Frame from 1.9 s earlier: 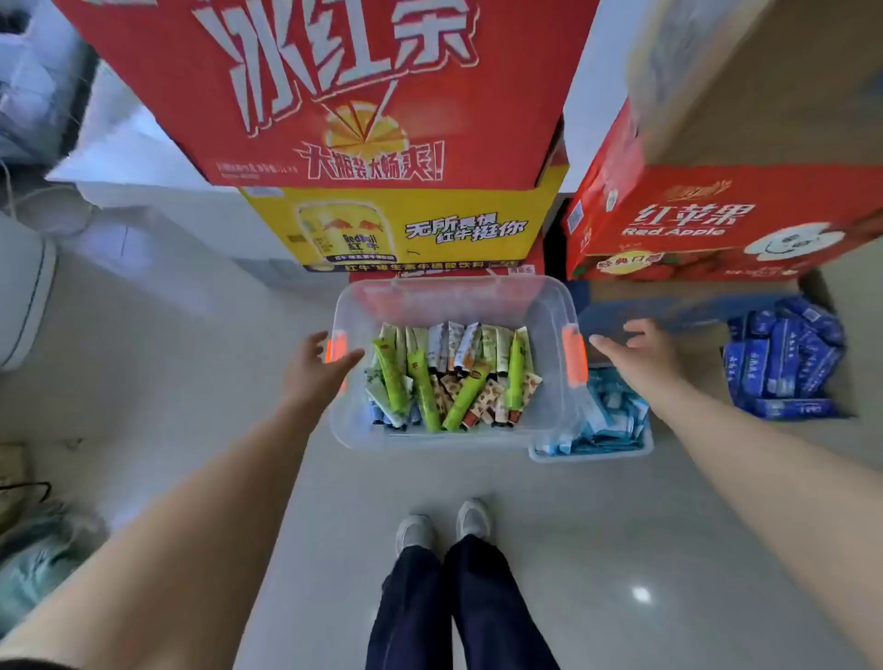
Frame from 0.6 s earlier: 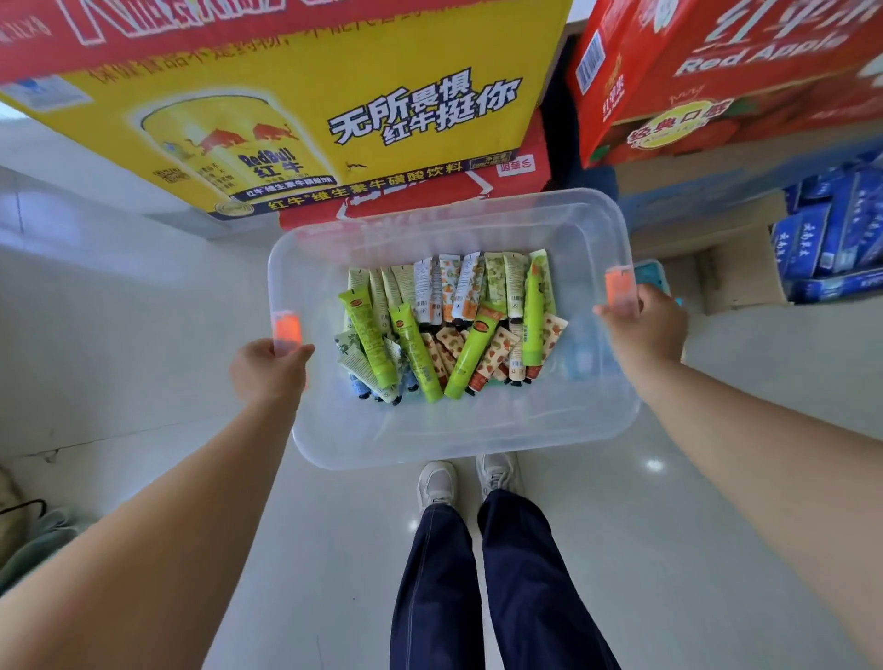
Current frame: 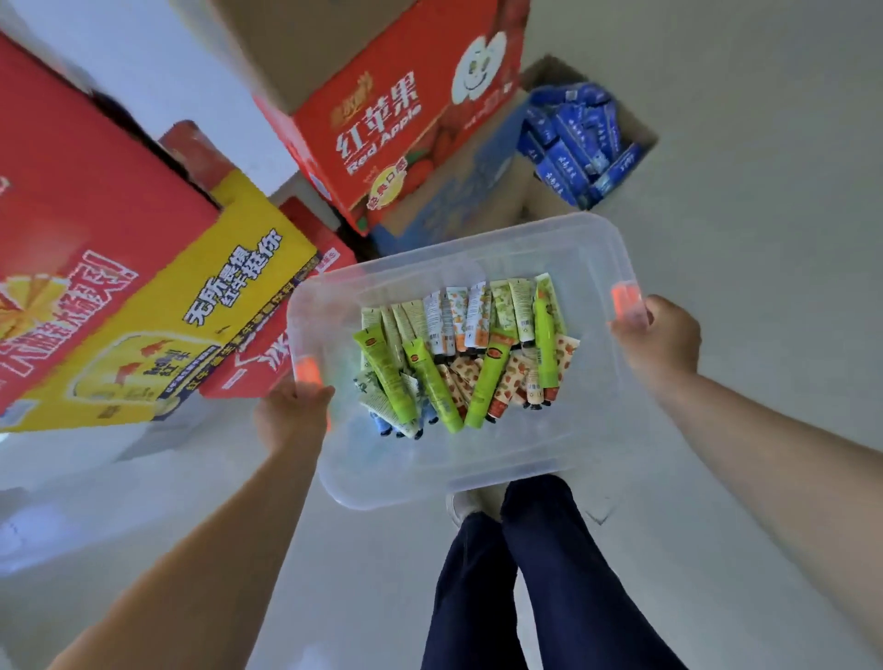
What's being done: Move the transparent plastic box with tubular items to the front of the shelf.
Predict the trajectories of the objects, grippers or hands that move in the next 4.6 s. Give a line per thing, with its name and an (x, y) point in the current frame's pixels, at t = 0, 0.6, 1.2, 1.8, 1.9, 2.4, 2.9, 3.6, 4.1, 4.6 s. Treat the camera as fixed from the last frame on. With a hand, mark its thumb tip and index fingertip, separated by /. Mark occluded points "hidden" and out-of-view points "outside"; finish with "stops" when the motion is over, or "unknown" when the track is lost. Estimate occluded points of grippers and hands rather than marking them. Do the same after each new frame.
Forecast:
transparent plastic box with orange latches: (472, 359) outside outside outside outside outside outside outside outside outside
left hand: (329, 384)/(319, 398) (777, 272)/(741, 282) outside outside outside outside outside outside outside outside
right hand: (620, 321)/(640, 335) outside outside outside outside outside outside outside outside outside

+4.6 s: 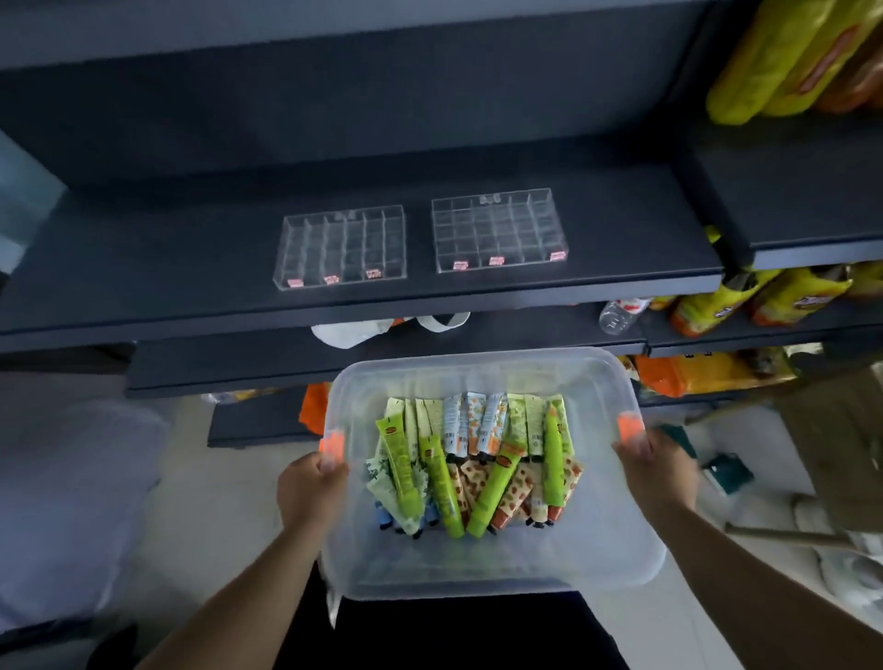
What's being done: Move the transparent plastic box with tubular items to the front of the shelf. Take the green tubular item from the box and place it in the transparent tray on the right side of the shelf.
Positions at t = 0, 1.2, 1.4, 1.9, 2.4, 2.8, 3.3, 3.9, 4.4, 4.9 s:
transparent plastic box with orange latches: (487, 472) (463, 450) (469, 459) stops
bright green tube: (495, 490) (495, 490) (495, 490) (495, 490) (495, 490) (495, 490) (474, 482) (480, 454) (501, 395) (530, 297)
bright green tube: (441, 486) (441, 486) (441, 486) (441, 486) (441, 486) (441, 486) (442, 491) (450, 458) (475, 367) (472, 257)
left hand: (342, 465)/(331, 489) (375, 432)/(372, 442) (382, 424)/(379, 449) (380, 444)/(378, 451) (409, 435)/(399, 412) (445, 463)/(439, 437) (449, 461)/(439, 441) (452, 445)/(446, 437) (467, 370)/(469, 368) (475, 259)/(473, 259)
right hand: (621, 443)/(636, 460) (547, 437)/(551, 448) (553, 436)/(556, 451) (555, 444)/(561, 453) (519, 441)/(530, 422) (482, 464)/(492, 450) (484, 463)/(490, 452) (483, 443)/(485, 431) (509, 377)/(502, 367) (543, 261)/(540, 252)

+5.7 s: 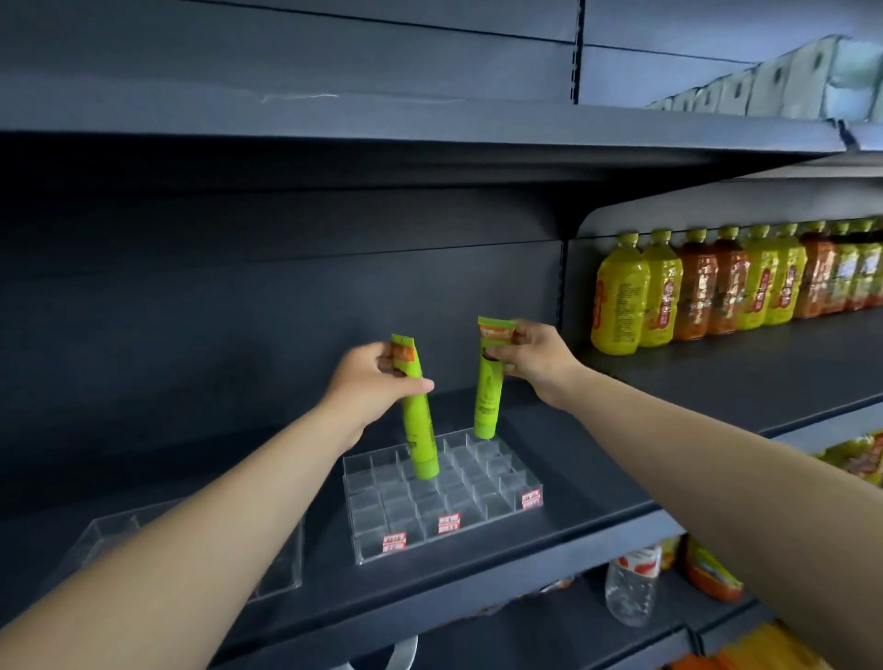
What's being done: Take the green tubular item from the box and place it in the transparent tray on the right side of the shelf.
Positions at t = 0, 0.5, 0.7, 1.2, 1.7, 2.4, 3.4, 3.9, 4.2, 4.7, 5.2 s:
bright green tube: (491, 377) (482, 394) (479, 395) hidden hidden (475, 384) stops
bright green tube: (417, 407) (417, 397) (424, 397) (484, 390) (490, 399) (489, 406) (489, 396) stops
left hand: (433, 385)/(418, 358) (433, 374)/(416, 353) (442, 378)/(424, 356) (507, 378)/(487, 355) (515, 387)/(494, 368) (505, 393)/(473, 357) outside outside outside outside outside
right hand: (488, 356)/(485, 339) (476, 376)/(471, 354) (477, 376)/(479, 362) (540, 378)/(540, 325) (556, 394)/(553, 334) (563, 409)/(560, 341) outside/(520, 643) outside outside outside outside

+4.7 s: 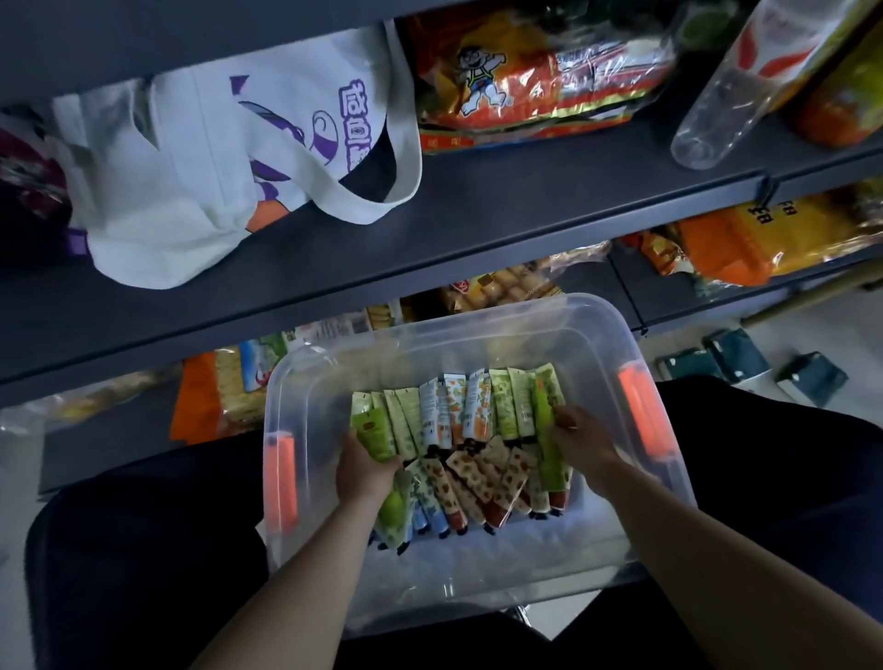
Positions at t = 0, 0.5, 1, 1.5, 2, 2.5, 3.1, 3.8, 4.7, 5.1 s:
bright green tube: (548, 435) (539, 431) (531, 411) (577, 308) hidden hidden outside outside stops
bright green tube: (381, 466) (386, 468) (406, 457) (413, 395) (303, 39) hidden hidden hidden hidden hidden
left hand: (407, 455)/(369, 434) (400, 460)/(368, 432) (419, 430)/(429, 420) (429, 371)/(435, 345) (366, 31)/outside unknown
right hand: (553, 429)/(541, 424) (531, 429)/(527, 423) (528, 387)/(523, 395) (566, 267)/(562, 281) unknown

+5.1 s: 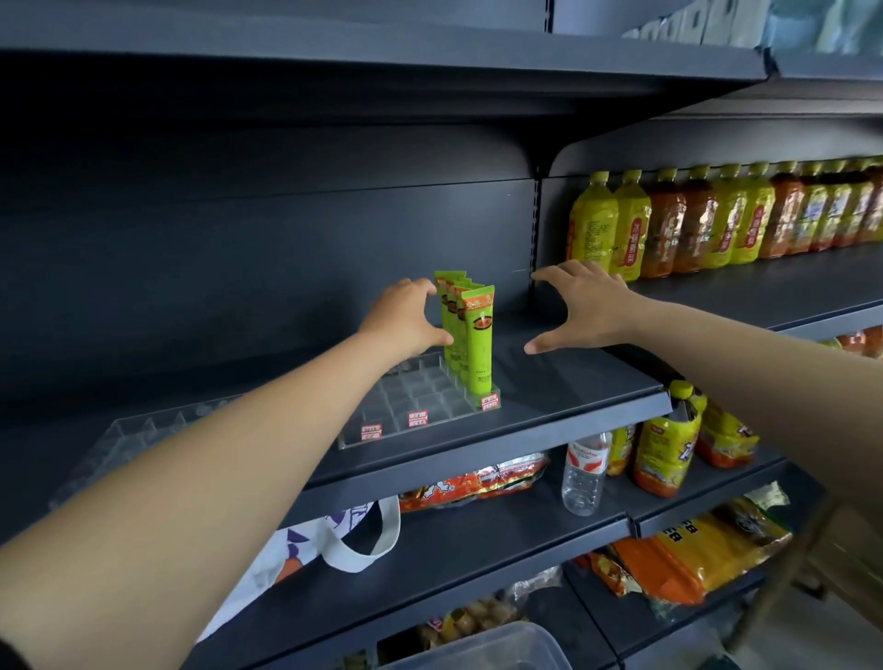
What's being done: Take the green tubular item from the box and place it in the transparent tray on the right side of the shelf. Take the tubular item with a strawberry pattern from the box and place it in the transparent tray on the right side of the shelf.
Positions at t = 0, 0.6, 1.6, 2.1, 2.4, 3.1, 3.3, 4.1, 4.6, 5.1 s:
strawberry-patterned tube: outside outside outside outside outside outside outside outside outside (487, 621)
strawberry-patterned tube: outside outside outside outside outside outside outside outside outside (405, 645)
left hand: (454, 336)/(433, 285) (375, 487)/(358, 394) outside outside outside outside outside outside outside (415, 619)/(415, 596)
right hand: (525, 348)/(534, 267) (496, 495)/(499, 406) outside outside outside outside outside outside outside/(476, 666) (478, 590)/(466, 573)

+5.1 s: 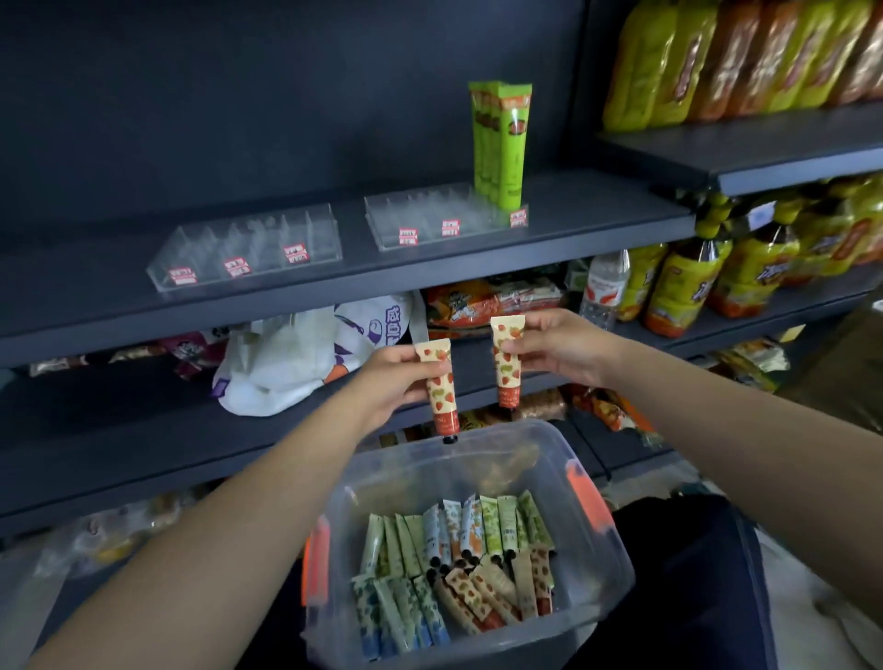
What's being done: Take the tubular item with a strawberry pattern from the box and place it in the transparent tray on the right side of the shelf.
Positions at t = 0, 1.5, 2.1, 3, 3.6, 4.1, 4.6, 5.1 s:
strawberry-patterned tube: (508, 365) (453, 128) (454, 145) stops
strawberry-patterned tube: (440, 390) (419, 134) (426, 141) (433, 152) stops
left hand: (449, 368)/(449, 356) (420, 123)/(416, 114) (433, 130)/(428, 133) (440, 146)/(433, 150) (441, 142)/(438, 139) (436, 127)/(424, 106) (418, 114)/(405, 23) (429, 287)/(408, 204)
right hand: (501, 348)/(492, 336) (451, 115)/(441, 108) (452, 126)/(444, 128) (456, 129)/(454, 131) (454, 120)/(450, 121) (459, 102)/(449, 94) (458, 97)/(447, 4) (464, 273)/(462, 180)

